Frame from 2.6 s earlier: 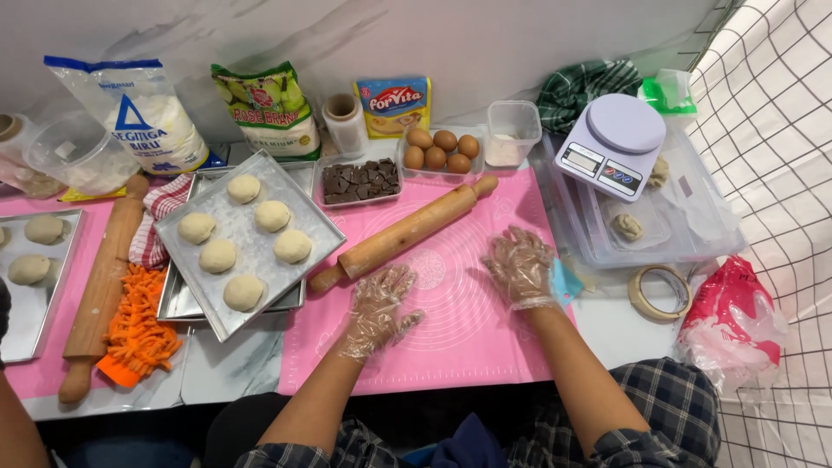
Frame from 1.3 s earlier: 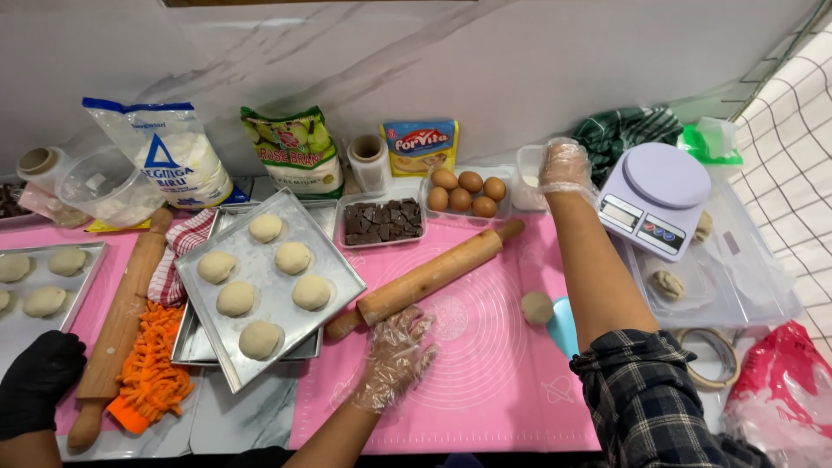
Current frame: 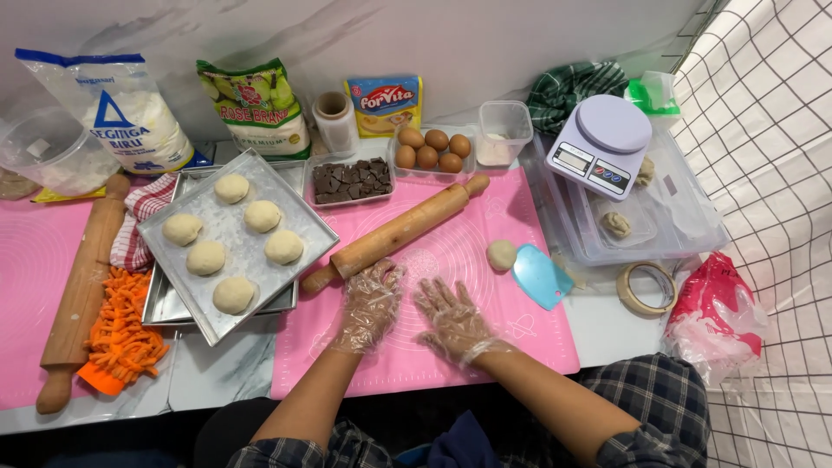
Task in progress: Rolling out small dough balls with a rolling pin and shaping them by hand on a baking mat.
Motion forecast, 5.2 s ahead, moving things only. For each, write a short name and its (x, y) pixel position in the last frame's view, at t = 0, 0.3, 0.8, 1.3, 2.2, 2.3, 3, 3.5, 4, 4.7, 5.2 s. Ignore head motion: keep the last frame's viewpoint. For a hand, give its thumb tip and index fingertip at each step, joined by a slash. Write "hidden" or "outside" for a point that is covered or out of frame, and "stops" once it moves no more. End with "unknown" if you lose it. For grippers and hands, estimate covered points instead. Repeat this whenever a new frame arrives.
small pale dough ball: (501, 255) hidden hidden hidden (477, 296) (474, 295) (455, 292) hidden hidden hidden hidden
left hand: (405, 295)/(405, 271) (411, 295)/(409, 270) (408, 294)/(405, 270) (409, 294)/(407, 269) (407, 292)/(406, 267) (407, 292)/(405, 268) (407, 293)/(406, 267) (412, 302)/(398, 271) (418, 307)/(401, 273) stops
right hand: (414, 337)/(417, 292) (483, 273)/(477, 251) (440, 321)/(447, 302) (439, 318)/(443, 297) (447, 300)/(463, 284) (442, 303)/(456, 278) (451, 319)/(459, 291) (455, 300)/(462, 280) (455, 286)/(466, 266) (441, 289)/(439, 276) (447, 294)/(455, 276)

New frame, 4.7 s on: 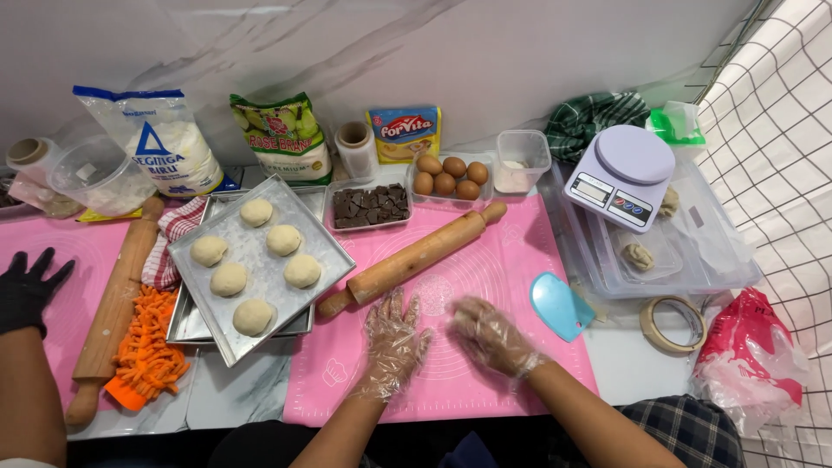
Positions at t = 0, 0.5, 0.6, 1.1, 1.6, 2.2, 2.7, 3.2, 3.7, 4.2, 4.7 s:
small pale dough ball: hidden hidden hidden (475, 334) (482, 330) (491, 325) (485, 329) (480, 333) hidden hidden hidden
right hand: (452, 318)/(451, 303) (458, 323)/(468, 304) (454, 336)/(463, 302) (455, 343)/(452, 310) (451, 340)/(445, 318) (468, 334)/(475, 314) (454, 333)/(458, 302) (475, 315)/(464, 313) (458, 337)/(463, 309) (458, 346)/(459, 334) (468, 323)/(475, 300)

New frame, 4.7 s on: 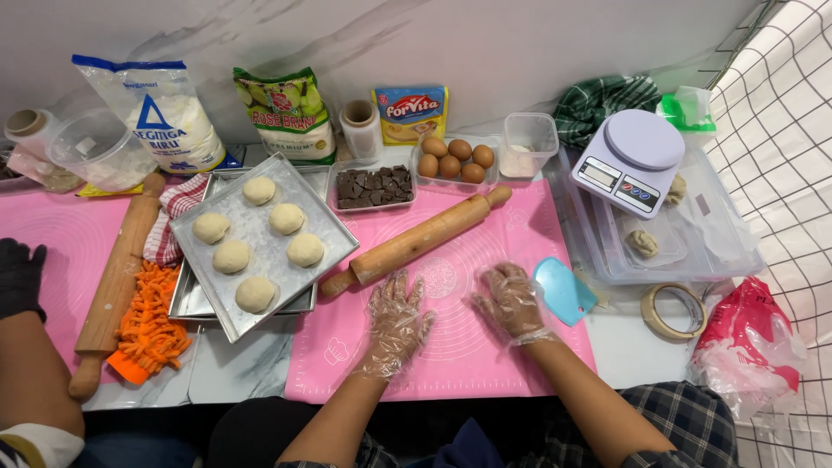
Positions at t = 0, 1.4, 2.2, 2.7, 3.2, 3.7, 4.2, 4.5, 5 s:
left hand: (434, 315)/(420, 279) (429, 301)/(433, 288) (442, 321)/(430, 278) (442, 326)/(435, 279) (443, 325)/(436, 278) (448, 331)/(450, 295) (446, 341)/(433, 277) (454, 341)/(441, 277) (447, 333)/(432, 277)
right hand: (468, 307)/(476, 285) (477, 330)/(480, 275) (458, 329)/(466, 277) (455, 339)/(460, 286) (445, 347)/(448, 295) (457, 331)/(469, 278) (463, 334)/(472, 287) (459, 330)/(459, 282) (456, 333)/(462, 287)

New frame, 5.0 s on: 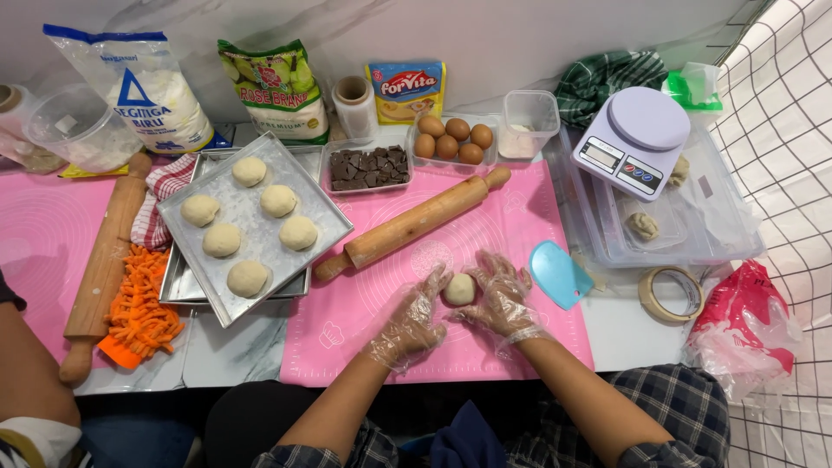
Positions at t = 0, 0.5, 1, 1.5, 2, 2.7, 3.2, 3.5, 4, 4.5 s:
left hand: (447, 317)/(431, 261) (446, 330)/(444, 275) (438, 319)/(431, 257) (431, 304)/(427, 259) (436, 287)/(436, 267) (433, 280)/(432, 263) (440, 273)/(443, 264) (423, 273)/(435, 265) (439, 319)/(438, 260) (432, 318)/(437, 257)
right hand: (455, 316)/(461, 270) (461, 306)/(469, 250) (460, 310)/(476, 253) (470, 300)/(476, 250) (467, 307)/(472, 253) (477, 296)/(481, 250) (482, 288)/(485, 249) (492, 288)/(489, 245) (465, 313)/(468, 254) (457, 322)/(462, 262)

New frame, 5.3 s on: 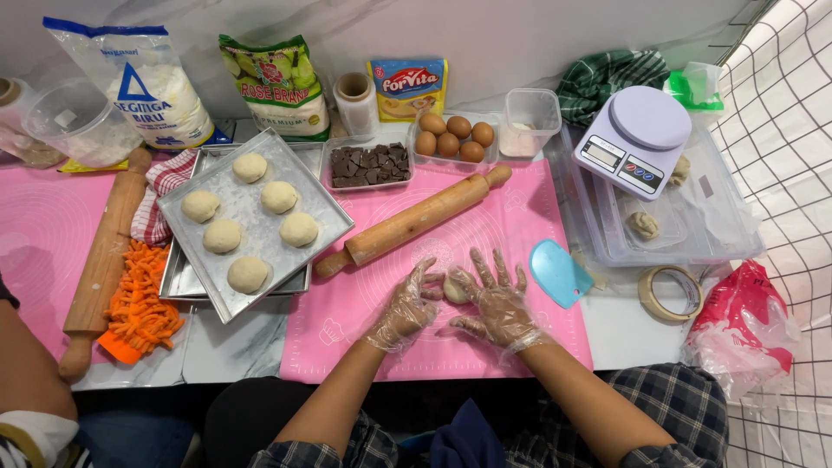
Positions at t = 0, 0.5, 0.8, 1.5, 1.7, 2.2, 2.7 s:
left hand: (432, 311)/(435, 255) (443, 320)/(439, 275) (445, 320)/(445, 264) (433, 314)/(429, 254) (437, 320)/(435, 258) (439, 326)/(450, 276) (439, 305)/(434, 258)
right hand: (448, 323)/(455, 266) (457, 314)/(458, 266) (459, 313)/(462, 268) (464, 310)/(470, 260) (461, 309)/(471, 265) (454, 311)/(466, 272) (450, 321)/(443, 280)

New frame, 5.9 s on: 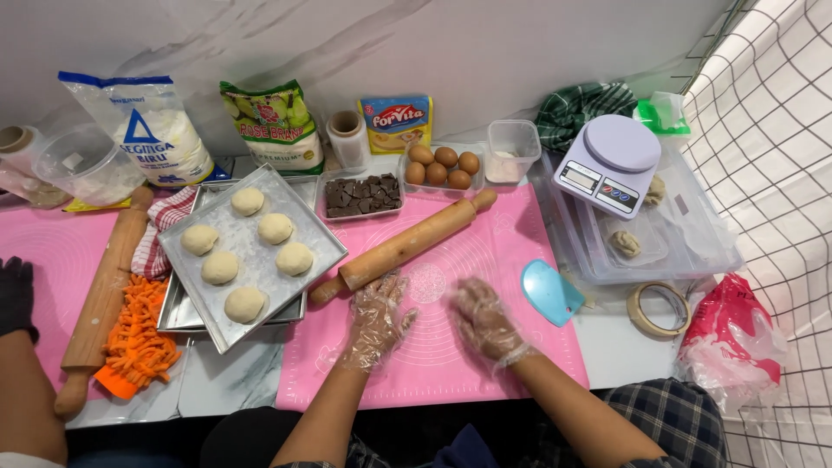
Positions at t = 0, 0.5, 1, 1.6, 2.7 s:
right hand: (458, 311)/(461, 288) (461, 331)/(454, 319) (461, 312)/(468, 293) (452, 316)/(462, 298) (458, 320)/(467, 294)

